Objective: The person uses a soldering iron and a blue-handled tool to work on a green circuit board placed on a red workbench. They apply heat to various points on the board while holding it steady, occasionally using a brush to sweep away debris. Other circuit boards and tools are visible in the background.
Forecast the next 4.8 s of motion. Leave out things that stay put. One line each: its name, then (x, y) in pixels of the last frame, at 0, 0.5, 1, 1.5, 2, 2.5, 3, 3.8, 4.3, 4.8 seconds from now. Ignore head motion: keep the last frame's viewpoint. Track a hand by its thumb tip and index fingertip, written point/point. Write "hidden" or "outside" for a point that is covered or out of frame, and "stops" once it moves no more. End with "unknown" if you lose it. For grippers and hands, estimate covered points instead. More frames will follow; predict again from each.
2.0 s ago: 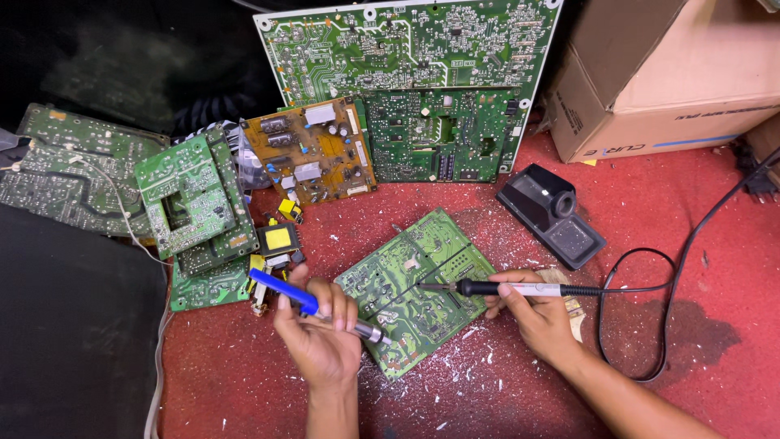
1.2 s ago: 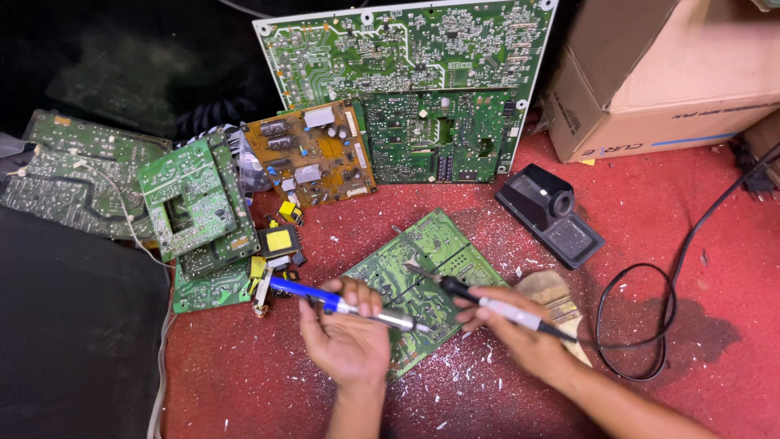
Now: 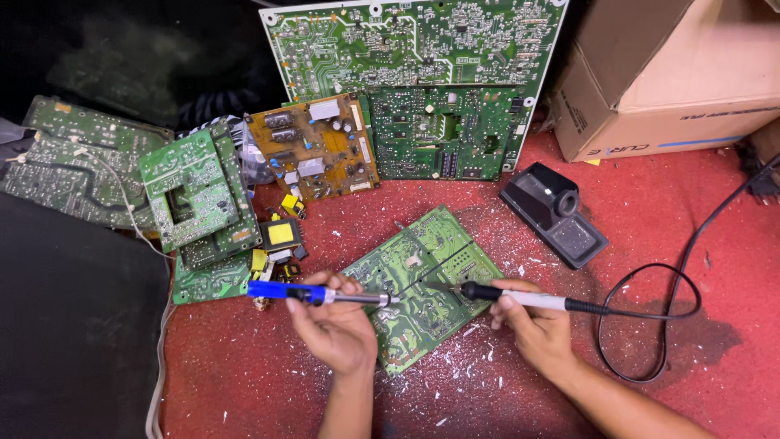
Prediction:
blue and silver desoldering pump: (323, 295) (334, 283) (336, 281) (337, 280) (339, 280) (339, 279) (343, 278) (312, 307) (315, 298) (315, 294)
corded soldering iron: (514, 296) (508, 292) (508, 292) (508, 292) (504, 300) (502, 299) (505, 287) (529, 278) (535, 275) (539, 287)
left hand: (292, 305)/(321, 282) (303, 290)/(329, 269) (305, 287)/(329, 267) (306, 286)/(332, 265) (309, 286)/(334, 263) (330, 283)/(333, 259) (340, 277)/(338, 256) (228, 325)/(312, 321) (281, 282)/(285, 250) (284, 283)/(303, 269)
right hand: (505, 304)/(496, 284) (501, 298)/(488, 280) (500, 299)/(488, 283) (502, 298)/(489, 283) (492, 304)/(484, 288) (490, 303)/(481, 286) (496, 287)/(484, 277) (523, 279)/(511, 265) (529, 273)/(516, 262) (532, 294)/(520, 270)

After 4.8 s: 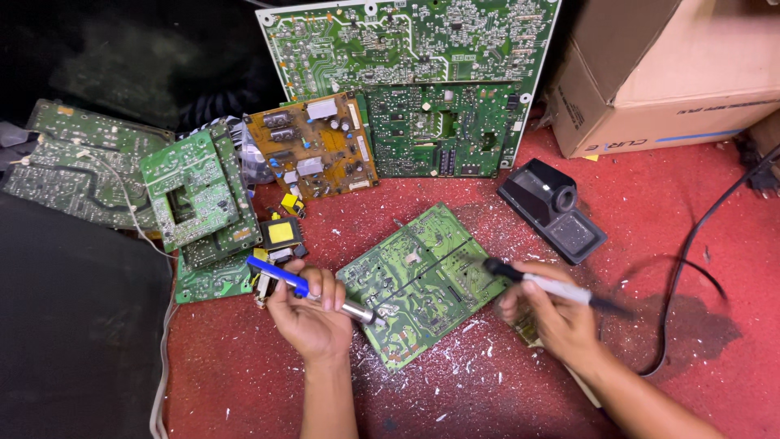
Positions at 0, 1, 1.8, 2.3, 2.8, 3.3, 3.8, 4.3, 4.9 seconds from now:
blue and silver desoldering pump: (314, 291) (301, 281) (315, 315) (317, 304) (317, 296) (298, 280) (288, 282) (285, 283) (294, 283)
corded soldering iron: (536, 282) (594, 259) (562, 300) (537, 284) (513, 291) (495, 278) (509, 258) (528, 286) (530, 236)
wooden paintbrush with blue tip: (526, 327) (555, 248) (526, 253) stops
left hand: (283, 280)/(302, 266) (262, 308)/(319, 265) (262, 323)/(330, 330) (285, 288)/(272, 244) (283, 286)/(317, 286) (269, 285)/(292, 271) (257, 287)/(281, 271) (252, 288)/(278, 273) (261, 286)/(285, 268)
right hand: (530, 289)/(517, 265) (573, 280)/(580, 252) (556, 307)/(542, 278) (536, 284)/(515, 270) (511, 294)/(494, 278) (489, 282)/(480, 263) (502, 258)/(494, 241) (525, 285)/(510, 268) (528, 230)/(516, 225)

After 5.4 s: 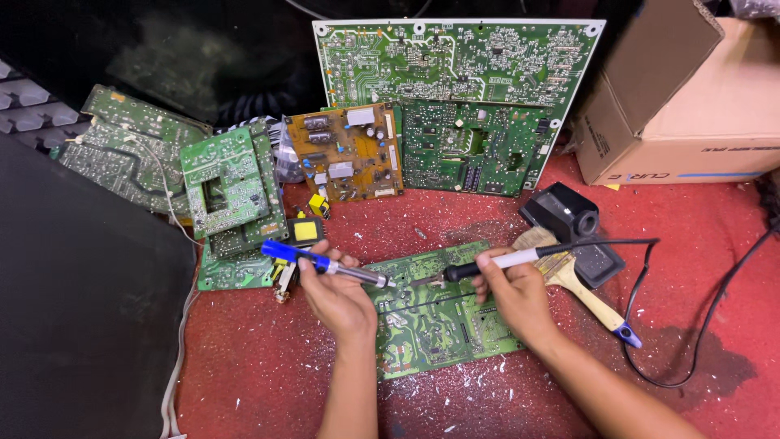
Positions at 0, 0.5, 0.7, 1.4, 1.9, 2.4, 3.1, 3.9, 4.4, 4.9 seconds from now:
corded soldering iron: (494, 263) (488, 269) (488, 270) (486, 288) (485, 294) (482, 299) (471, 328) (472, 322) stops
right hand: (483, 261)/(474, 261) (477, 266)/(470, 266) (477, 267)/(471, 266) (467, 290)/(470, 280) (468, 297)/(470, 286) (461, 301)/(463, 290) (448, 327)/(451, 311) (451, 323)/(454, 308) (450, 319)/(453, 306) (454, 316)/(453, 303)

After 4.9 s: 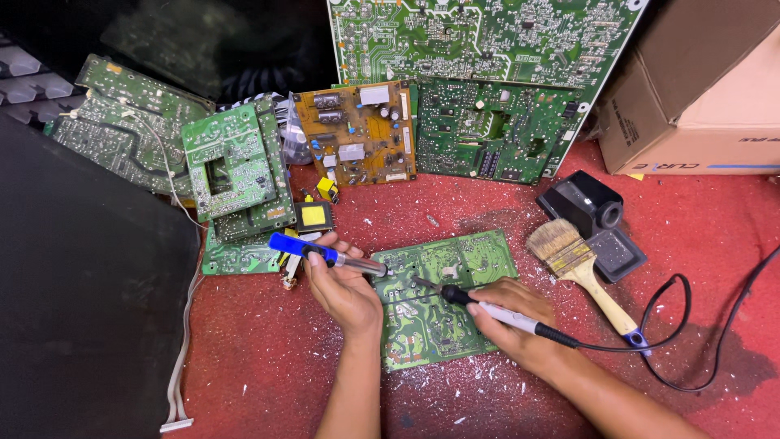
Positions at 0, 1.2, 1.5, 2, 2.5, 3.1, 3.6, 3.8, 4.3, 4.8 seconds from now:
blue and silver desoldering pump: (334, 257) (340, 257) (347, 258) (354, 257) (354, 256) (355, 257) (354, 256) (359, 254) (383, 255) (325, 281)
corded soldering iron: (491, 311) (505, 292) (504, 292) (503, 294) (496, 295) (488, 297) (489, 292) (493, 289) (544, 283) (514, 297)
left hand: (312, 260)/(330, 238) (315, 258)/(337, 238) (320, 257)/(343, 238) (329, 255)/(351, 239) (329, 255)/(351, 240) (330, 255)/(354, 240) (340, 253)/(351, 235) (354, 250)/(358, 233) (396, 255)/(401, 239) (300, 287)/(346, 288)
right hand: (471, 309)/(471, 297) (487, 292)/(486, 281) (487, 292)/(486, 281) (483, 291)/(483, 284) (479, 293)/(473, 284) (469, 297)/(461, 284) (473, 295)/(463, 283) (476, 290)/(468, 279) (521, 289)/(517, 275) (494, 299)/(492, 282)

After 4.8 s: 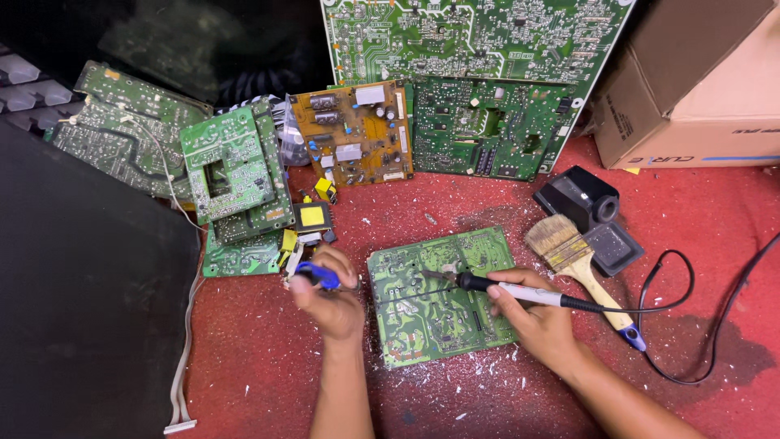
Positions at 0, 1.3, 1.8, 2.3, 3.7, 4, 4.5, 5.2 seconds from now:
blue and silver desoldering pump: (323, 278) (318, 245) (343, 262) (334, 256) (339, 252) (334, 277) (338, 256) (349, 244)
corded soldering iron: (512, 290) (516, 290) (515, 292) (508, 294) (501, 291) (493, 286) (487, 279) (482, 271)
left hand: (298, 284)/(344, 284) (329, 248)/(304, 218) (337, 268)/(361, 270) (304, 250)/(334, 245) (331, 266)/(362, 244) (300, 282)/(357, 280) (313, 251)/(331, 228) (342, 243)/(351, 222)
right hand: (492, 293)/(490, 276) (497, 293)/(495, 276) (497, 297)/(495, 278) (491, 299)/(488, 281) (482, 298)/(479, 280) (478, 289)/(471, 275) (470, 283)/(464, 270) (463, 278)/(460, 264)

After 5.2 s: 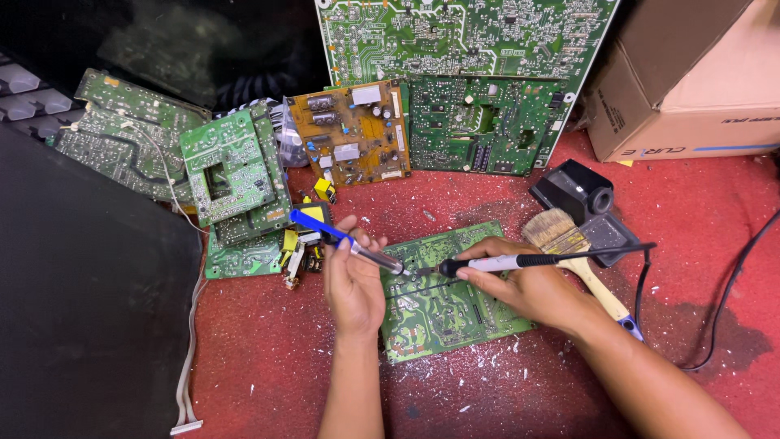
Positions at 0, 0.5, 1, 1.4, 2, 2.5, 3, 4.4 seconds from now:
blue and silver desoldering pump: (350, 243) (353, 241) (357, 238) (362, 238) (381, 242) (318, 263) (316, 263) (431, 292)
corded soldering iron: (481, 265) (477, 236) (477, 237) (482, 239) (525, 259) (543, 284) (570, 270) (545, 289)
left hand: (344, 241)/(352, 221) (341, 238)/(351, 214) (347, 238)/(354, 217) (354, 237)/(357, 218) (392, 241)/(396, 226) (290, 262)/(337, 265) (288, 251)/(284, 223) (460, 285)/(442, 292)
right hand: (463, 272)/(459, 259) (453, 246)/(454, 240) (451, 246)/(454, 244) (458, 249)/(457, 241) (508, 266)/(504, 257) (522, 286)/(519, 274) (557, 262)/(549, 253) (508, 309)/(511, 273)

